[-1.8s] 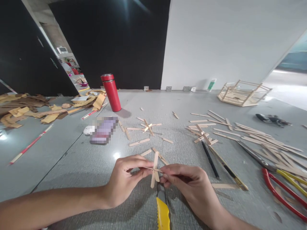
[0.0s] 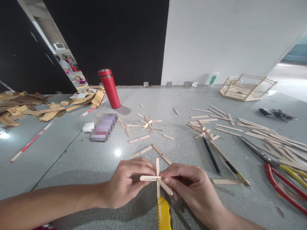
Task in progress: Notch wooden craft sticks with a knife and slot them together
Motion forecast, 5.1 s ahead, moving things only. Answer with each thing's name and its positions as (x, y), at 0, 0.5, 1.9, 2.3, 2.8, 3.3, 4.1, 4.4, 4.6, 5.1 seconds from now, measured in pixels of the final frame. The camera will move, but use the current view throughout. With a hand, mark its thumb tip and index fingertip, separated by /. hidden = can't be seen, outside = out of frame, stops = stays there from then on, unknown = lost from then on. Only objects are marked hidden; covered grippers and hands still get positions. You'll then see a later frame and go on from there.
slotted craft stick star: (158, 179) (157, 179) (158, 185) (158, 187) (158, 172) (159, 165) (157, 166) (158, 166) (156, 167) (157, 170)
left hand: (154, 180)/(162, 182) (151, 175)/(162, 178) (159, 189)/(161, 186) (158, 192)/(160, 190) (156, 174)/(157, 177) (159, 171)/(159, 172) (160, 171)/(158, 173) (160, 173)/(157, 173) (160, 176)/(156, 174) (160, 177)/(156, 174)
right hand: (162, 177)/(159, 184) (166, 185)/(160, 171) (162, 180)/(159, 189) (162, 181)/(161, 190) (167, 165)/(162, 159) (163, 167)/(161, 175) (160, 168)/(160, 182) (159, 169)/(162, 182) (160, 171)/(162, 184) (161, 171)/(158, 184)

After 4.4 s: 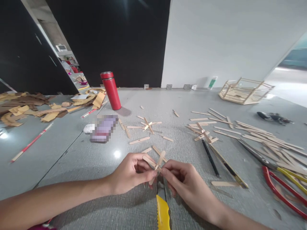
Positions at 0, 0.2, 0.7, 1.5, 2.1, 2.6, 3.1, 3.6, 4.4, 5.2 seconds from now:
slotted craft stick star: (157, 167) (156, 168) (157, 170) (156, 166) (157, 164) (155, 165) (157, 167) (155, 163) (157, 159) (156, 156)
left hand: (159, 174)/(157, 174) (159, 177)/(156, 175) (160, 178)/(156, 175) (150, 166)/(156, 166) (152, 165)/(156, 160) (158, 170)/(155, 159) (156, 167)/(155, 159) (155, 163)/(152, 160) (157, 164)/(158, 168) (155, 161)/(159, 166)
right hand: (159, 170)/(161, 183) (159, 172)/(161, 185) (160, 172)/(158, 185) (166, 169)/(162, 173) (167, 168)/(163, 171) (163, 173)/(161, 176) (161, 174)/(161, 178) (162, 169)/(170, 177) (163, 165)/(161, 166) (165, 161)/(162, 167)

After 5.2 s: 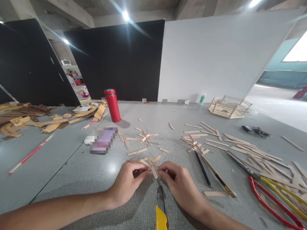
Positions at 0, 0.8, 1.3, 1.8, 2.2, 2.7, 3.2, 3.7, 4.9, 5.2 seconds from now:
slotted craft stick star: (153, 166) (152, 169) (156, 167) (158, 164) (165, 161) (168, 170) (162, 169) (160, 166) (163, 164) (164, 163)
slotted craft stick star: (145, 137) (145, 137) (145, 137) (145, 139) (146, 146) (150, 162) (155, 176) (155, 175) (147, 159) (146, 160)
left hand: (152, 171)/(155, 176) (148, 172)/(154, 176) (136, 164)/(141, 158) (147, 139)/(147, 133) (143, 147)/(145, 134) (148, 162)/(152, 160) (157, 179)/(149, 167) (158, 182)/(161, 174) (149, 164)/(146, 155) (150, 164)/(144, 161)
right hand: (160, 171)/(158, 177) (158, 174)/(154, 180) (161, 169)/(161, 179) (161, 167)/(160, 175) (166, 164)/(163, 169) (171, 168)/(168, 179) (167, 164)/(165, 174) (164, 163)/(166, 171) (166, 162)/(167, 171) (168, 160)/(168, 168)

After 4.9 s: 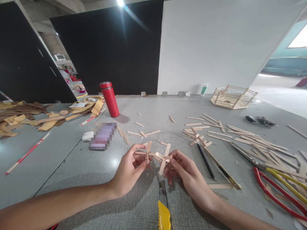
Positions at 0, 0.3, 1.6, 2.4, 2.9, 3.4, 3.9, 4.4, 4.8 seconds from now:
slotted craft stick star: (165, 159) (166, 158) (161, 165) (160, 169) (162, 173) (163, 172) (156, 166) stops
slotted craft stick star: (197, 137) (197, 137) (197, 137) (197, 137) (197, 137) (197, 137) (193, 130) (155, 168) (156, 166)
left hand: (150, 159)/(147, 150) (151, 159)/(145, 156) (151, 158)/(141, 151) (150, 160)/(142, 158) (149, 159)/(149, 161) (157, 171)/(159, 172) (152, 164)/(154, 165) (158, 181)/(154, 169) (157, 176)/(154, 168)
right hand: (169, 157)/(170, 166) (171, 155)/(170, 163) (167, 159)/(164, 168) (166, 160)/(163, 169) (167, 163)/(165, 173) (170, 159)/(164, 163) (201, 131)/(197, 135) (186, 197)/(162, 178) (177, 186)/(160, 167)

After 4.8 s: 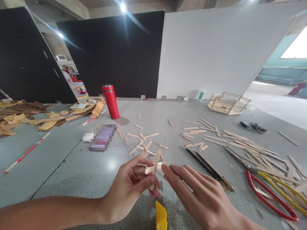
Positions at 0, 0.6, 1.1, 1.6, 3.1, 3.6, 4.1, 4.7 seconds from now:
slotted craft stick star: (154, 168) (154, 169) (161, 166) (160, 167) (160, 170) (167, 163) (164, 167) (160, 167)
slotted craft stick star: (155, 166) (143, 148) (145, 148) (145, 144) (149, 157) (146, 150) (147, 153) (144, 151)
left hand: (156, 175)/(152, 169) (145, 153)/(143, 150) (147, 154)/(146, 154) (145, 152)/(143, 147) (153, 165)/(149, 161) (152, 161)/(142, 160) (156, 174)/(145, 165) (153, 164)/(143, 159)
right hand: (174, 185)/(158, 166) (169, 170)/(152, 164) (166, 163)/(159, 166) (163, 166)/(159, 169) (167, 172)/(161, 173) (173, 164)/(168, 165) (170, 169)/(166, 172) (177, 160)/(167, 160)

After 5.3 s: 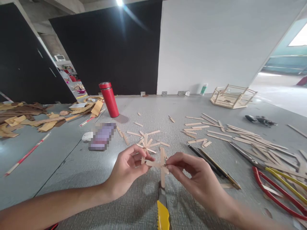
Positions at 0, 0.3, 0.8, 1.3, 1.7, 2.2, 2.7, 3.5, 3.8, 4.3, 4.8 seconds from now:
slotted craft stick star: (163, 166) (166, 169) (160, 171) (158, 174) (161, 169) (161, 168) (160, 167) (160, 167) (159, 169) (159, 171) (161, 171)
slotted craft stick star: (146, 158) (146, 155) (145, 149) (146, 153) (147, 159) (147, 161) (146, 160) (148, 163) (150, 163) (152, 164) (149, 163)
left hand: (153, 165)/(144, 160) (154, 167)/(145, 162) (154, 168)/(144, 163) (154, 170)/(145, 165) (156, 176)/(146, 168) (155, 175)/(148, 166) (156, 171)/(149, 165) (158, 180)/(149, 169) (160, 188)/(151, 171) (161, 194)/(152, 173) (161, 191)/(149, 167)
right hand: (167, 165)/(165, 168) (168, 164)/(169, 171) (174, 164)/(167, 182) (158, 184)/(162, 191) (158, 176)/(161, 185) (156, 173)/(162, 186) (160, 171)/(160, 184) (163, 168)/(160, 172) (163, 168)/(160, 175) (163, 168)/(160, 178) (165, 172)/(161, 178)

